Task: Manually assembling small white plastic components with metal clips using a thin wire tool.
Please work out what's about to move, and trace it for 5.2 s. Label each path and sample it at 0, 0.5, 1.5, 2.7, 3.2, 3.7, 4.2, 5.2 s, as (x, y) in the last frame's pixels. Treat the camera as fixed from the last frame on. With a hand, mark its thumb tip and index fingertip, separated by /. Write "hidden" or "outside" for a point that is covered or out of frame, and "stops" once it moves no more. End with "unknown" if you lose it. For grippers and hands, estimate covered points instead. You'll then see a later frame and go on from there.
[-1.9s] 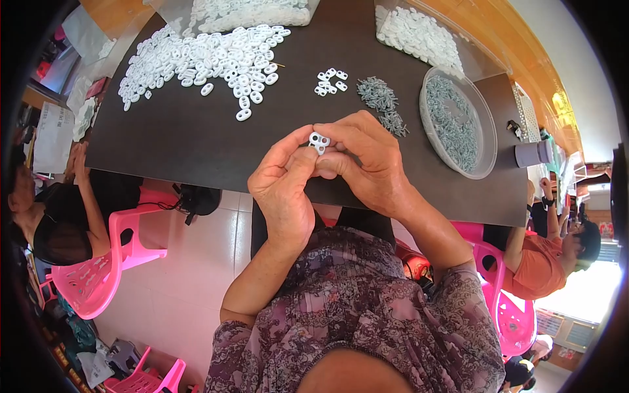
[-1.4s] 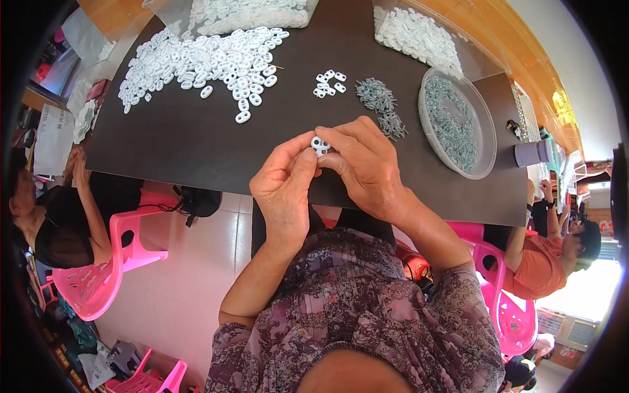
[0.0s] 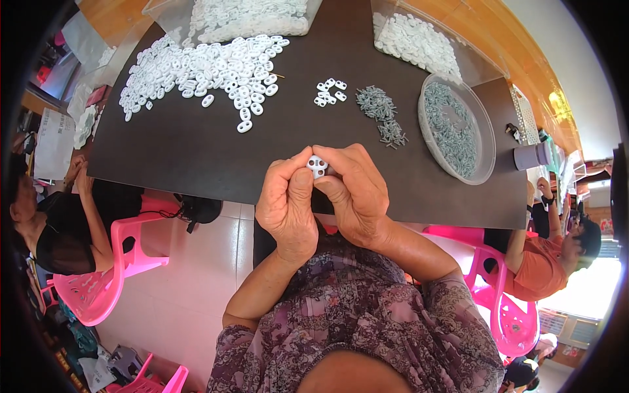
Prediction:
white oval plastic shell: (245, 127) (245, 127) (245, 127) (271, 119) stops
small white two-hole plastic insert: (341, 96) (341, 96) (341, 96) (341, 96) (341, 93) (337, 113) (337, 173) (335, 173)
left hand: (305, 172)/(308, 153) (302, 174)/(303, 158) (304, 176)/(308, 167) (266, 132)/(271, 118) (268, 137)/(268, 117) (310, 154)/(307, 139) (336, 178)/(330, 170) (333, 178)/(330, 171)
right hand: (319, 177)/(322, 151) (317, 176)/(319, 154) (315, 176)/(321, 160) (438, 9)/(437, 3) (348, 92)/(346, 88) (341, 114)/(347, 112) (355, 173)/(353, 166) (387, 143)/(385, 138)

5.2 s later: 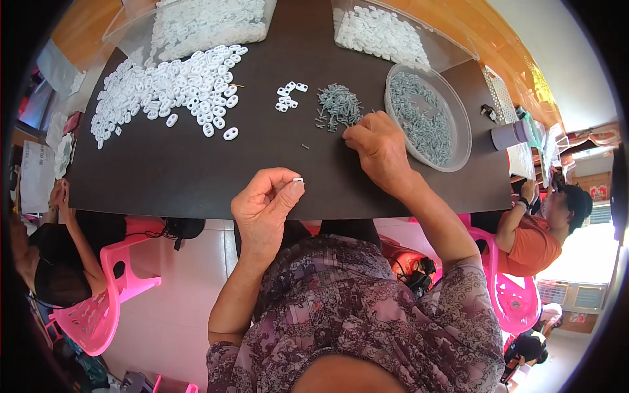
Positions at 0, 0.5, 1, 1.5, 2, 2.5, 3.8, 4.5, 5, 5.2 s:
small white two-hole plastic insert: (298, 181) (286, 179) (278, 174) (286, 181) (279, 182) (278, 182) (252, 177) (238, 175) (238, 177) (232, 176)
small metal spring: (305, 146) (303, 154) (301, 161) (296, 177) (292, 180) (290, 178) hidden (260, 165) stops
left hand: (300, 185)/(296, 178) (290, 181)/(285, 173) (282, 173)/(281, 164) (289, 176)/(290, 172) (287, 178)/(289, 175) (286, 179)/(287, 177) (265, 174)/(270, 167) (254, 169)/(257, 161) (256, 169)/(258, 163) (249, 169)/(251, 162)
right hand: (354, 140)/(351, 136) (310, 150)/(310, 144) (310, 163)/(309, 153) (302, 179)/(303, 168) (300, 181)/(299, 168) (295, 179)/(294, 166) (278, 166)/(280, 166) (272, 159)/(267, 157) (268, 162)/(270, 161) (266, 152)/(265, 151)

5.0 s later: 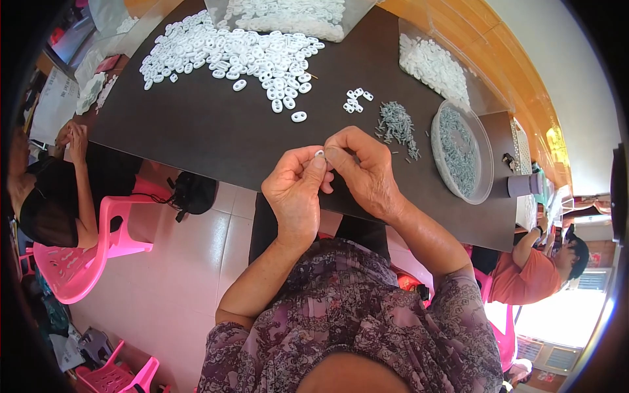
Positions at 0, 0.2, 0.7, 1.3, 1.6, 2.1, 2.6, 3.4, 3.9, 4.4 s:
white oval plastic shell: (299, 117) (299, 117) (302, 123) (338, 144) (342, 149) (339, 150) (337, 153) (340, 154) stops
small white two-hole plastic insert: (319, 154) (315, 152) (281, 148) (323, 161) (330, 163) (331, 163) (333, 161) (338, 162) stops
small metal spring: (325, 151) (323, 150) (289, 144) (330, 154) (337, 157) (335, 157) hidden hidden hidden hidden
left hand: (321, 155)/(324, 150) (316, 153)/(318, 147) (281, 150)/(282, 138) (324, 163)/(326, 151) (331, 164)/(332, 154) (332, 163)/(332, 150) (334, 164)/(329, 139) (339, 162)/(332, 137) (334, 158)/(333, 135) (332, 158)/(333, 138)
right hand: (333, 152)/(333, 152) (335, 142)/(333, 141) (308, 124)/(305, 115) (345, 141)/(338, 134) (348, 146)/(342, 139) (347, 150)/(342, 142) (349, 153)/(342, 146) (350, 157)/(344, 149) (346, 168)/(346, 143) (348, 165)/(347, 143)

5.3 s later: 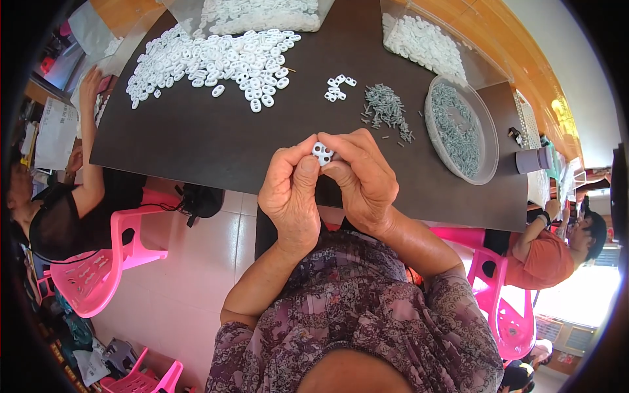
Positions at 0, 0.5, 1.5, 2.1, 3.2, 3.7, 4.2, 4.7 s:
white oval plastic shell: (322, 150) (320, 150) (320, 159) (317, 160) (312, 156) stops
small white two-hole plastic insert: (322, 158) (321, 159) (320, 166) (318, 167) (311, 163) (311, 167) stops
left hand: (310, 158)/(313, 140) (304, 158)/(309, 142) (307, 169)/(310, 153) (304, 170)/(307, 152) (311, 167)/(303, 145) (308, 169)/(302, 145) (302, 167)/(294, 145) (302, 168)/(295, 144)
right hand: (327, 163)/(327, 138) (318, 165)/(322, 134) (316, 169)/(325, 149) (314, 170)/(322, 148) (324, 160)/(318, 147) stops

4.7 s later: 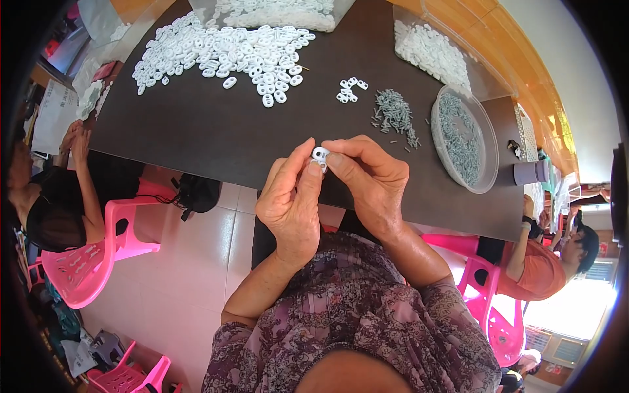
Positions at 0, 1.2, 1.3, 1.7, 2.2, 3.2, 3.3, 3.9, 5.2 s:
white oval plastic shell: (321, 154) (353, 126) (353, 128) (351, 133) (346, 133) (321, 128) (319, 128) (312, 121) (323, 128)
small white two-hole plastic insert: (319, 165) (318, 152) (320, 151) (327, 149) (336, 147) hidden hidden (312, 138) (325, 145)
thin brass wire tool: (306, 68) (306, 68) (306, 68) (306, 68) (306, 68) (315, 77) (316, 82) (344, 136) (344, 142)
left hand: (314, 166)/(309, 141) (314, 149)/(314, 137) (316, 143)/(316, 135) (342, 132)/(341, 133) (342, 129)/(342, 136) (317, 129)/(318, 127) (315, 128)/(317, 127) (303, 119)/(316, 128) (317, 133)/(330, 130)
right hand: (336, 159)/(330, 146) (369, 131)/(361, 124) (365, 131)/(360, 123) (358, 132)/(353, 126) (365, 127)/(358, 124) (335, 78)/(336, 76) (338, 82)/(338, 80) (360, 151)/(352, 142) (348, 160)/(351, 155)

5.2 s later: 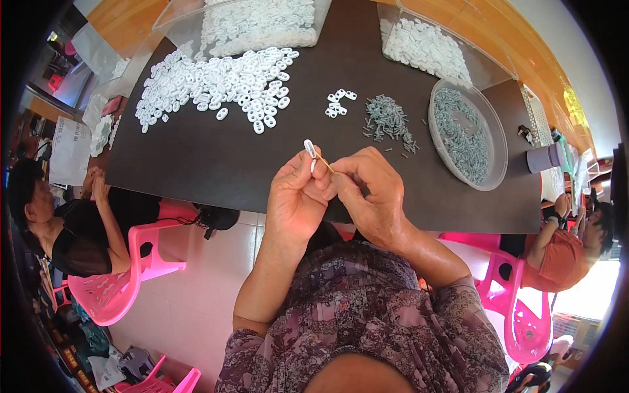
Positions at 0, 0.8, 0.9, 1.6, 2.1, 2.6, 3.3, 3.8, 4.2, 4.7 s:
white oval plastic shell: (310, 148) (312, 148) (310, 148) (317, 149) (315, 149) (316, 153) (300, 151) (294, 151) (295, 150) (309, 146)
small white two-hole plastic insert: (313, 165) (316, 165) (315, 164) (322, 170) (320, 168) (319, 172) (308, 171) (299, 171) hidden hidden
small metal spring: hidden hidden hidden hidden hidden hidden (309, 150) (302, 149) (303, 147) (326, 141)
thin brass wire tool: (325, 163) (328, 163) (327, 163) (324, 165) (325, 160) (326, 162) (327, 147) (294, 89) (314, 79) (314, 79)
left hand: (304, 154)/(317, 149) (307, 154)/(320, 150) (306, 153)/(319, 148) (311, 154)/(319, 156) (309, 154)/(318, 155) (310, 157)/(319, 158) (298, 155)/(300, 155) (290, 156)/(293, 155) (292, 154)/(294, 153) (304, 150)/(301, 149)
right hand: (339, 176)/(339, 173) (337, 177)/(340, 172) (336, 176)/(338, 171) (338, 179)/(332, 150) (337, 173)/(334, 158) (338, 175)/(335, 171) (337, 159)/(337, 150) (301, 95)/(308, 93) (310, 141)/(311, 139) (336, 143)/(335, 143)

